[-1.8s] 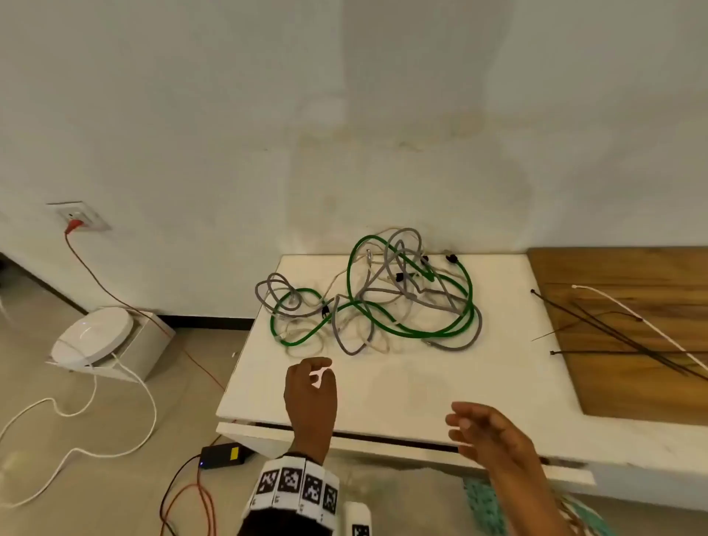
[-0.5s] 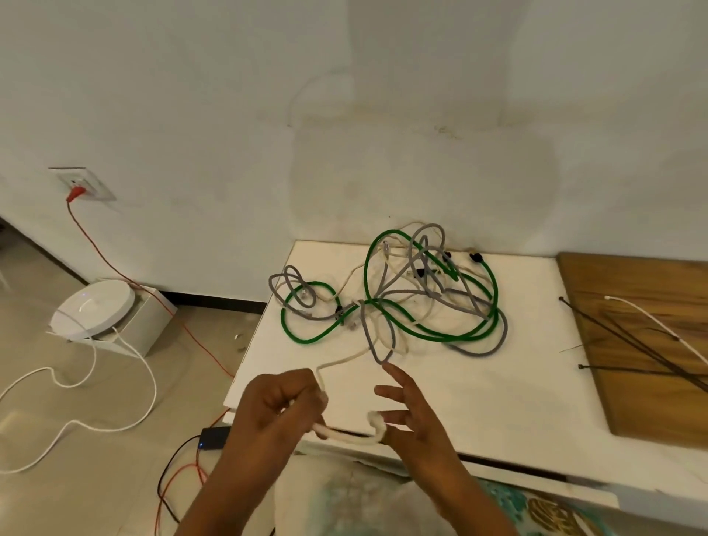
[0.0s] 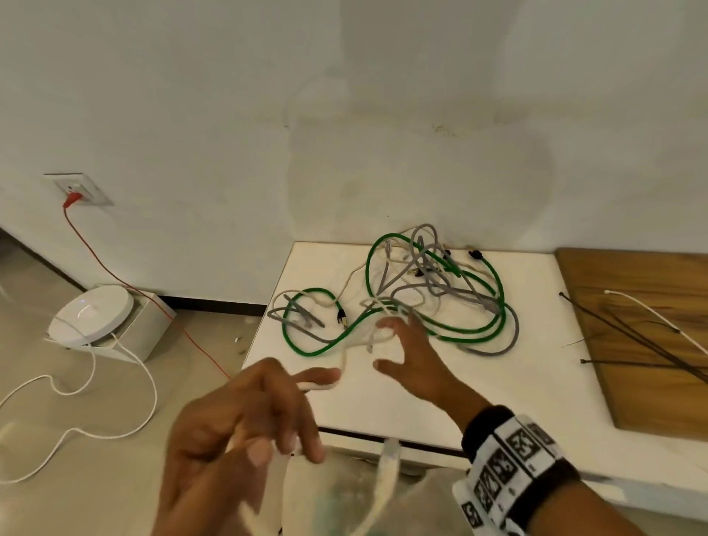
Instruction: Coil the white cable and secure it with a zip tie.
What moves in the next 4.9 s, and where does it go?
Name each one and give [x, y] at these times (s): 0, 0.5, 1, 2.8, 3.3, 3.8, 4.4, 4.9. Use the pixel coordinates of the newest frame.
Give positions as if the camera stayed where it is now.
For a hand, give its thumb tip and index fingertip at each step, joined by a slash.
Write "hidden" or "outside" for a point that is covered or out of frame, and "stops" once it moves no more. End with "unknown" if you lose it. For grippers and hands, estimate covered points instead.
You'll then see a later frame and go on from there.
white cable: [324, 374] [307, 352] [360, 336] [345, 274] hidden hidden outside outside
green cable: [398, 307] [428, 305] [437, 309] [428, 298] [426, 310] [424, 320] stops
grey cable: [426, 285] [445, 276] [458, 285] [420, 297] [427, 299] stops
right hand: [373, 364]/[375, 325] [426, 297]/[434, 279] [402, 310]/[395, 310] [464, 227]/[463, 254] unknown

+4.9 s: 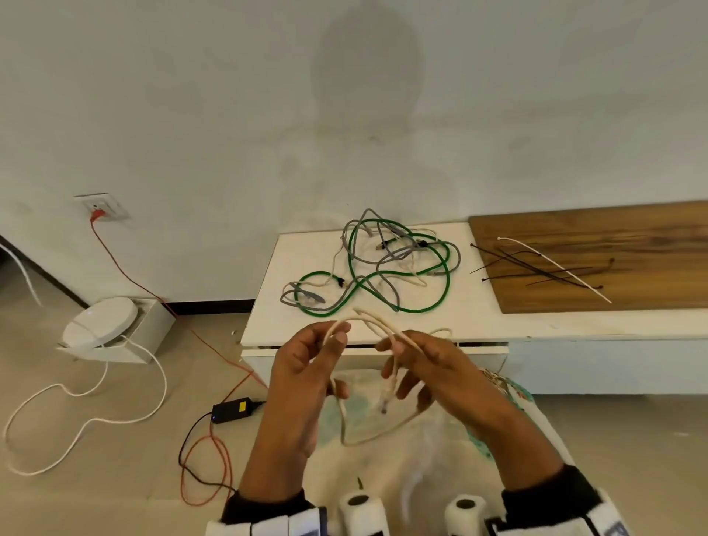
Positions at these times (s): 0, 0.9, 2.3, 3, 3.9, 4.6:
white cable: [365, 332] [320, 372] [317, 346] [327, 344] [324, 286] [325, 286]
left hand: [340, 333]/[352, 326] [317, 325]/[344, 328] [259, 272]/[296, 293] [363, 360]/[380, 347] [338, 310]/[349, 314] [341, 339]/[356, 303]
right hand: [393, 339]/[376, 346] [308, 436]/[305, 374] [354, 395]/[379, 406] [332, 349]/[323, 350] [358, 298]/[347, 302] [346, 300]/[331, 277]

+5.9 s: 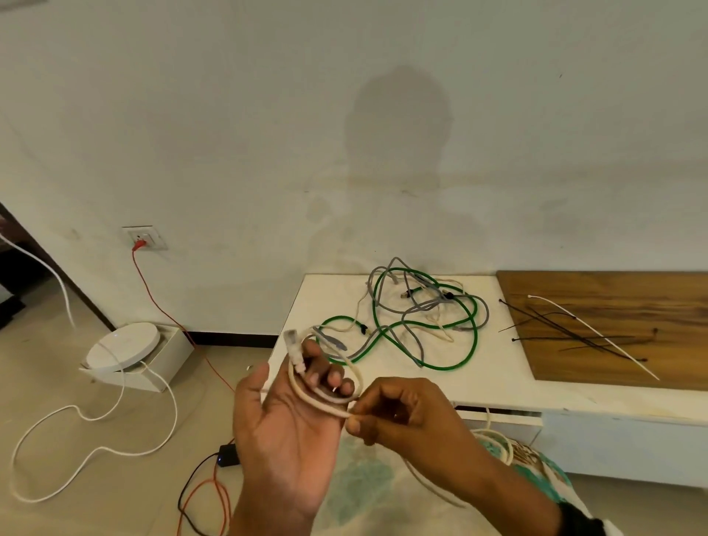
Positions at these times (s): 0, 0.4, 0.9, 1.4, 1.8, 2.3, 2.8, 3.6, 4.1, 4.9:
white cable: [332, 403] [341, 401] [365, 375] [367, 366] [347, 372] [370, 401] [375, 422] [367, 423] [355, 382] [393, 398]
left hand: [274, 358]/[312, 357] [267, 352]/[280, 387] [331, 375]/[348, 419] [347, 359]/[354, 414] [335, 361]/[359, 339] [336, 349]/[340, 380] [365, 394]/[350, 411] [345, 331]/[353, 374] [290, 319]/[317, 354] [367, 365]/[384, 410]
right hand: [340, 427]/[348, 428] [399, 408]/[435, 436] [402, 354]/[395, 371] [398, 349]/[399, 368] [351, 394]/[327, 362] [393, 360]/[383, 324] [374, 342]/[370, 358] [365, 320]/[373, 351] [375, 409]/[363, 426] [380, 337]/[357, 343]

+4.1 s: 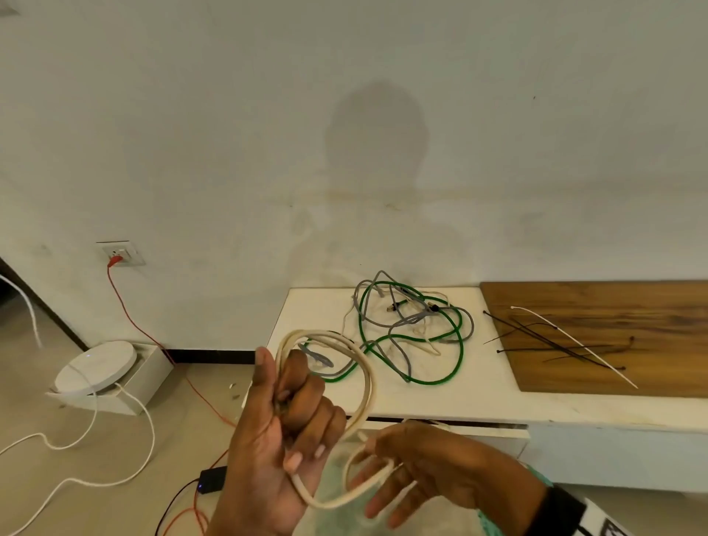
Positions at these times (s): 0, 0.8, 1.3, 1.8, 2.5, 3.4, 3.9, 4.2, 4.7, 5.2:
white cable: [343, 409] [382, 426] [369, 428] [389, 400] [406, 415] [319, 364] [356, 397] [371, 377] [337, 392] [276, 357]
left hand: [275, 346]/[303, 385] [355, 392]/[374, 442] [319, 391]/[387, 436] [387, 410]/[399, 382] [401, 365]/[423, 388] [239, 317]/[245, 388] [325, 377]/[308, 435] [352, 378]/[345, 443] [300, 384]/[363, 382] [233, 331]/[250, 382]
right hand: [364, 435]/[352, 452] [368, 362]/[345, 369] [376, 371]/[376, 404] [417, 333]/[424, 381] [402, 314]/[406, 367] [380, 417]/[409, 430] [448, 293]/[468, 324] [400, 294]/[374, 311] [350, 416]/[325, 373] [389, 480]/[385, 483]

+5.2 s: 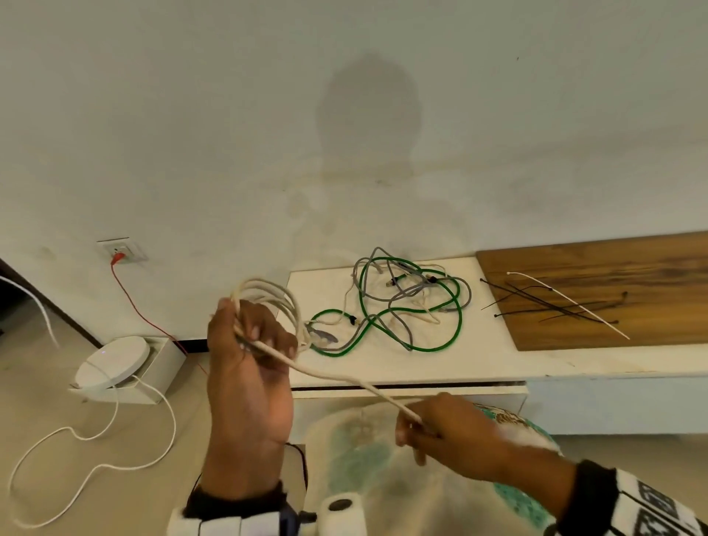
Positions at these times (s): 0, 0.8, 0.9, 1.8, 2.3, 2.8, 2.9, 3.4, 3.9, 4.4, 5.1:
white cable: [277, 326] [360, 351] [355, 343] [256, 339] [309, 332] [363, 377] [365, 378] [380, 397] [383, 401] [379, 390] [385, 399]
left hand: [234, 303]/[253, 347] [358, 341]/[352, 401] [357, 341]/[359, 396] [226, 314]/[246, 336] [262, 304]/[272, 339] [318, 336]/[318, 384] [341, 348]/[324, 392] [367, 365]/[368, 370] [360, 356]/[378, 377] [380, 345]/[367, 341] [367, 335]/[362, 384]
right hand: [390, 429]/[386, 433] [388, 315]/[426, 336] [384, 306]/[407, 329] [465, 296]/[443, 279] [356, 405]/[357, 402] [360, 363]/[344, 344] [354, 368]/[350, 354] [397, 337]/[398, 357] [390, 326]/[382, 358] [380, 323]/[387, 362] [386, 311]/[407, 367]

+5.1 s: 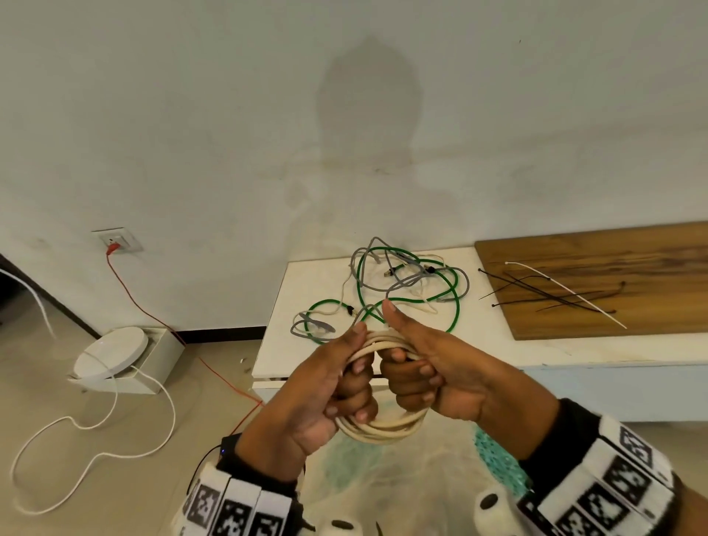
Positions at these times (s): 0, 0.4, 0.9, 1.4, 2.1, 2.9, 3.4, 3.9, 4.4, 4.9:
white cable: [381, 387] [382, 390] [391, 417] [391, 405] [392, 421] [402, 440] [382, 387] [383, 381] [385, 385] [393, 412]
left hand: [363, 323]/[357, 372] [356, 331]/[374, 397] [374, 355]/[383, 423] [375, 346]/[383, 409] [385, 349]/[395, 390] [380, 372]/[377, 420] [341, 345]/[350, 386] [348, 334]/[363, 379] [347, 321]/[393, 352] [403, 357]/[398, 391]
right hand: [381, 298]/[403, 355] [377, 312]/[402, 361] [375, 343]/[394, 386] [374, 333]/[395, 374] [372, 314]/[351, 352] [365, 352]/[381, 393] [405, 321]/[381, 374] [396, 311]/[399, 366] [400, 325]/[425, 363] [386, 340]/[402, 368]

